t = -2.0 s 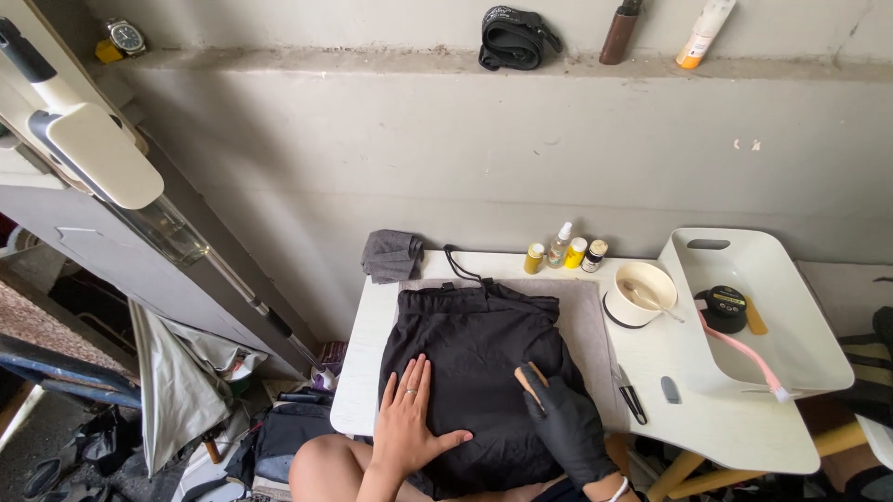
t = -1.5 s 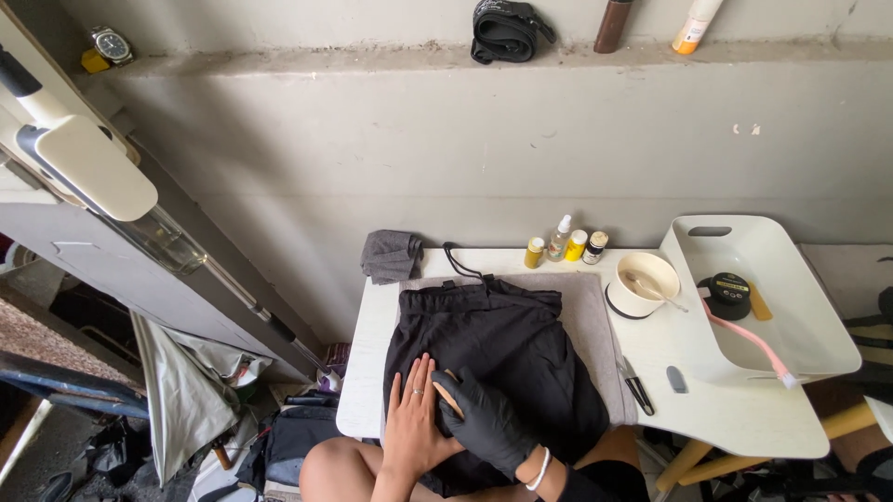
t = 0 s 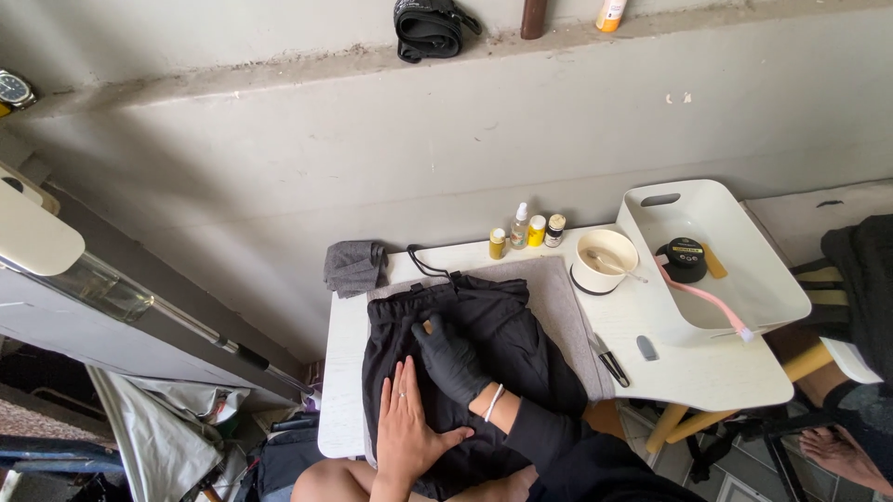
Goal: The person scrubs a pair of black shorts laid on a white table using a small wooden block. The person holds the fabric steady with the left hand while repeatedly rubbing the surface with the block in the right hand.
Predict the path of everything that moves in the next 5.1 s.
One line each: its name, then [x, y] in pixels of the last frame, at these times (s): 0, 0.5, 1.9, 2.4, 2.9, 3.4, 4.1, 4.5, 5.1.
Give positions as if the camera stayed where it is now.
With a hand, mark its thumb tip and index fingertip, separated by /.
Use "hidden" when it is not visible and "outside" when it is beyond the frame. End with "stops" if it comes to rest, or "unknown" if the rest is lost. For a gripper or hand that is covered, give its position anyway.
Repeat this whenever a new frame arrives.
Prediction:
small wooden block: [427, 329] [435, 378] [461, 327] [486, 370] [470, 312] [512, 384] [503, 328] [568, 395] [571, 389]
left hand: [476, 432]/[405, 363] [460, 427]/[416, 364] [485, 431]/[437, 351] [499, 412]/[442, 341] [508, 423]/[453, 340] [517, 416]/[477, 337] [530, 413]/[484, 336] [532, 419]/[482, 336] [560, 436]/[527, 340]
right hand: [422, 346]/[419, 332] [438, 398]/[427, 370] [455, 346]/[449, 327] [484, 385]/[479, 359] [465, 341]/[461, 322] [509, 405]/[504, 371] [510, 361]/[501, 332] [561, 405]/[561, 376] [569, 408]/[576, 367]

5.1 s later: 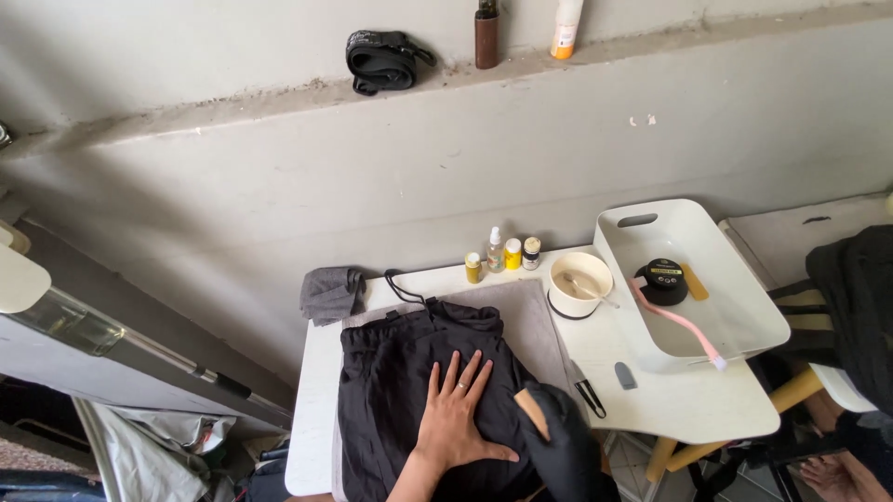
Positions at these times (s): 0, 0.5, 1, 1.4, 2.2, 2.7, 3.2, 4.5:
small wooden block: [532, 411] [503, 400] [500, 402] [513, 391] [516, 403] [523, 407] [496, 405] [445, 386]
left hand: [518, 460]/[487, 361] [512, 457]/[486, 359] [511, 459]/[483, 361] [509, 460]/[478, 359] [505, 458]/[469, 357] [502, 461]/[469, 360] [421, 443]/[397, 395] [398, 451]/[369, 405]
right hand: [530, 431]/[536, 389] [501, 422]/[503, 381] [497, 419]/[498, 382] [510, 406]/[511, 372] [509, 411]/[510, 385] [519, 417]/[517, 390] [496, 422]/[491, 385] [440, 397]/[443, 369]

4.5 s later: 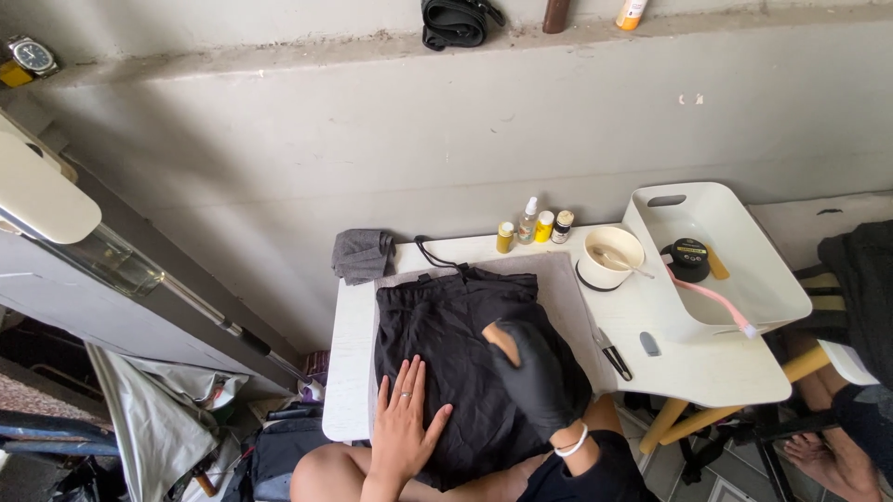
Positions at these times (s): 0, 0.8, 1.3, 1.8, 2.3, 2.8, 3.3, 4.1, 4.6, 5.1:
small wooden block: [501, 342] [457, 369] [473, 363] [463, 375] [474, 376] [436, 397] [513, 359] [467, 370] [463, 367] [479, 370]
left hand: [448, 406]/[418, 363] [426, 400]/[417, 364] [425, 400]/[419, 365] [453, 416]/[415, 365] [459, 425]/[417, 365] [446, 428]/[423, 369] [457, 423]/[415, 363] stops
right hand: [495, 352]/[499, 326] [453, 382]/[447, 359] [469, 375]/[465, 353] [462, 386]/[449, 367] [473, 390]/[460, 367] [435, 412]/[420, 386] [510, 368]/[506, 348] [469, 388]/[457, 361] [463, 381]/[454, 349] [476, 385]/[468, 360]

